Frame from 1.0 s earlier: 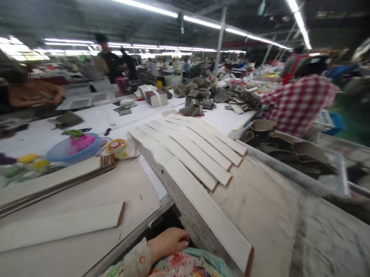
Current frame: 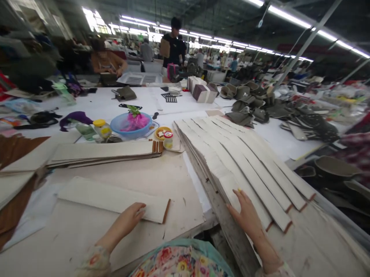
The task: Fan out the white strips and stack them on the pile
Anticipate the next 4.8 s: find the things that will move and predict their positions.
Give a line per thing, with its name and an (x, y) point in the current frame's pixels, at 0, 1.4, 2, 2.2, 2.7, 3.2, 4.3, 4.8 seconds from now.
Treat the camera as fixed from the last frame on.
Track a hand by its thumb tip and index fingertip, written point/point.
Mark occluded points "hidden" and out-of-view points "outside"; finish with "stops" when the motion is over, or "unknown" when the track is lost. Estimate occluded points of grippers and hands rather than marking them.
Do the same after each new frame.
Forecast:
thin bundle of white strips: (113, 199) (114, 195) (113, 195) (113, 196) (112, 199) (111, 202) (107, 211) (96, 224)
left hand: (144, 211)/(146, 207) (169, 214)/(172, 210) (169, 215)/(171, 211) (167, 216)/(170, 214) (157, 215)/(160, 213) (153, 216)/(156, 214) (113, 223)/(128, 222) (83, 203)/(99, 201)
right hand: (230, 204)/(234, 191) (224, 177)/(223, 178) (223, 176)/(222, 177) (223, 176)/(222, 177) (205, 196)/(198, 190) (208, 194)/(206, 185) (142, 209)/(143, 209) unknown

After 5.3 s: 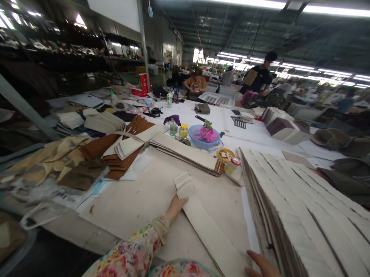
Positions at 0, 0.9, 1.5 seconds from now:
thin bundle of white strips: (205, 227) (200, 219) (199, 218)
left hand: (189, 199)/(188, 193) (175, 194)/(174, 196) (174, 192)/(173, 190)
right hand: (242, 261)/(240, 246) (207, 246)/(209, 223) (204, 242)/(207, 220)

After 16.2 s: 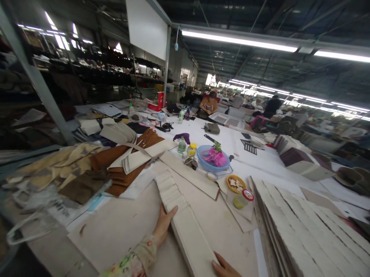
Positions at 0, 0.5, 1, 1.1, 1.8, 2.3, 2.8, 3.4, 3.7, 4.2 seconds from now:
thick stack of white strips: (188, 229) (196, 234) (193, 227) (194, 225) (195, 235) (196, 233) (195, 232) (194, 230) stops
left hand: (176, 206)/(167, 198) (171, 205)/(164, 198) (185, 208)/(187, 206) (185, 208)/(187, 207) (181, 203)/(185, 202) (182, 208)/(185, 209) (181, 210)/(183, 205) (181, 205)/(180, 207) (178, 201)/(177, 204) (177, 199)/(178, 197)
right hand: (215, 266)/(204, 254) (212, 254)/(216, 234) (200, 270)/(205, 239) (200, 270)/(204, 239) (213, 252)/(211, 237) (204, 271)/(204, 246) (203, 270)/(203, 246) (201, 266)/(201, 242) (197, 259)/(199, 238) (201, 247)/(207, 231)

